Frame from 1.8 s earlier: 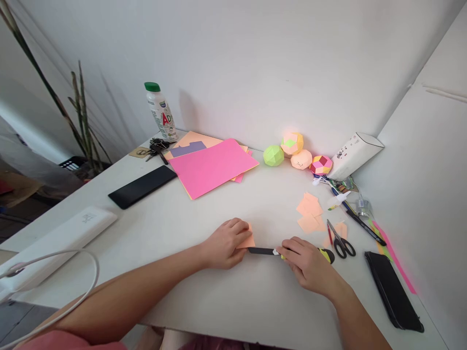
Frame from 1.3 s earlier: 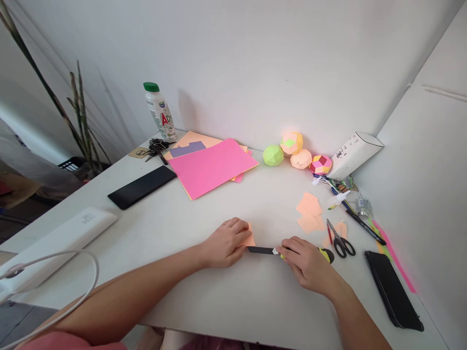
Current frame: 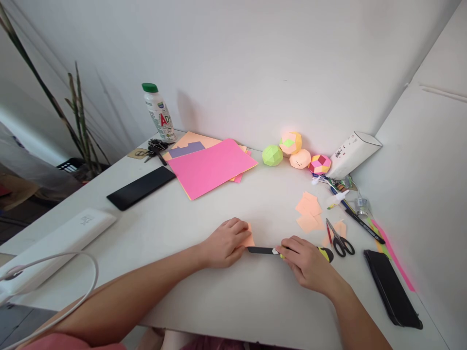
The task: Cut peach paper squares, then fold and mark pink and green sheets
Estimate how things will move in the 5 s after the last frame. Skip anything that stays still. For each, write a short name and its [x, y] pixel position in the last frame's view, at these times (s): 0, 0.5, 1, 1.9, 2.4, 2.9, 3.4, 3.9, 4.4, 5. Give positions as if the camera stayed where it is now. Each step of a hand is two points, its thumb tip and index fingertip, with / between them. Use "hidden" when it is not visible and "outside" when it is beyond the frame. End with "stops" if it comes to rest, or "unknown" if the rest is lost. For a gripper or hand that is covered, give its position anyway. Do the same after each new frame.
black and yellow utility knife: [291, 253] [291, 254] [298, 256] [298, 256] [294, 267] [293, 268] [292, 266] [292, 265] [294, 263] [289, 257]
left hand: [240, 247]/[248, 244] [239, 245]/[250, 242] [241, 249]/[250, 240] [242, 248]/[251, 239] [251, 275]/[252, 235] [253, 285]/[252, 239] [256, 285]/[248, 243] [254, 293]/[251, 242] [254, 297]/[252, 242] unknown
right hand: [289, 256]/[274, 253] [290, 256]/[275, 254] [294, 259]/[280, 255] [294, 259]/[280, 256] [293, 267]/[280, 263] [291, 266]/[278, 261] [290, 266]/[279, 262] [282, 263]/[271, 257] [285, 261]/[274, 256] [280, 254]/[269, 248]

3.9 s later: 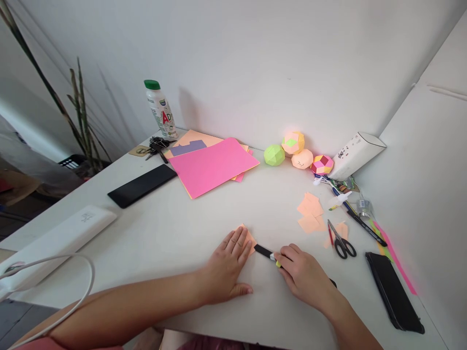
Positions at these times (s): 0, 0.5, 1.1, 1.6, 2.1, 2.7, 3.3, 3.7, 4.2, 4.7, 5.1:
black and yellow utility knife: [293, 266] [295, 265] [291, 258] [286, 253] [279, 246] [276, 242] [288, 247] stops
two-layer peach paper squares: [247, 241] [246, 241] [244, 241] [243, 241] [244, 242] [245, 243] [249, 249] [246, 231] [271, 286] [284, 266] [283, 271]
right hand: [283, 264]/[271, 258] [286, 263]/[275, 257] [281, 255]/[270, 248] [277, 251]/[266, 243] [272, 246]/[262, 237] [269, 242]/[260, 233] [283, 248]/[269, 245] [285, 249]/[272, 245] [268, 265]/[256, 264] [280, 250]/[278, 252] [273, 256]/[272, 251]

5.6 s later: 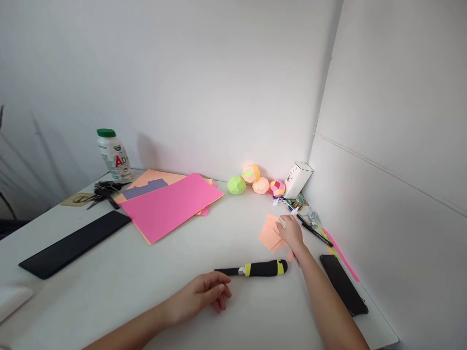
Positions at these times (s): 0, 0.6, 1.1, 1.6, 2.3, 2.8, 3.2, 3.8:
black and yellow utility knife: [253, 269] [253, 269] [253, 269] [253, 269] [259, 244] [266, 232] [308, 246] [305, 256]
two-layer peach paper squares: [271, 232] [279, 218] stops
single peach paper square: hidden [271, 215] [270, 197] [223, 253] [216, 249] [217, 251] [217, 248] [226, 262]
left hand: [228, 283]/[231, 285] [227, 287]/[231, 286] [226, 286]/[230, 285] [217, 264]/[218, 276] [211, 257]/[209, 268] [213, 259]/[206, 270] [213, 256]/[203, 267] [221, 264]/[213, 279]
right hand: [275, 220]/[277, 216] [267, 214]/[269, 212] [268, 196]/[270, 195] [233, 246]/[232, 244] [260, 251]/[260, 234] [267, 235]/[269, 229] [308, 248]/[311, 248] [236, 260]/[219, 254]

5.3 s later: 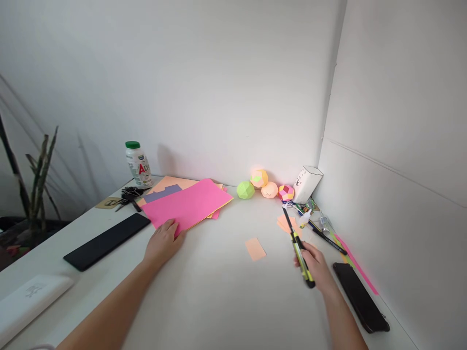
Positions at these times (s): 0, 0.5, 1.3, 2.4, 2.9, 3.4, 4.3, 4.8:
black and yellow utility knife: [299, 249] [274, 275] [276, 281] [277, 285] [274, 282] [274, 283] [277, 277] [315, 253]
right hand: [298, 248]/[292, 249] [270, 255]/[266, 271] [268, 259]/[267, 276] [267, 267]/[264, 264] [266, 263]/[260, 261] [268, 277]/[261, 263] [277, 278]/[268, 262] [312, 249]/[314, 240]

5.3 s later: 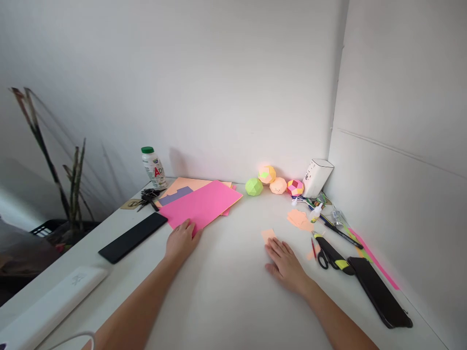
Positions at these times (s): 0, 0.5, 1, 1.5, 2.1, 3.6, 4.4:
single peach paper square: [269, 237] [288, 233] [295, 233] stops
pink paper sheet: [200, 206] [200, 206] [200, 205] [200, 207] [227, 270] [262, 293] [262, 289]
left hand: [199, 229]/[195, 226] [197, 228]/[196, 229] [198, 230]/[194, 225] [196, 225]/[196, 233] [255, 316]/[246, 324] [250, 307]/[255, 286] [254, 321]/[251, 289]
right hand: [265, 264]/[263, 247] [283, 253]/[282, 240] [289, 253]/[288, 240] [288, 253]/[288, 240] [268, 286]/[256, 271] [270, 279]/[260, 272] [271, 273]/[262, 268]

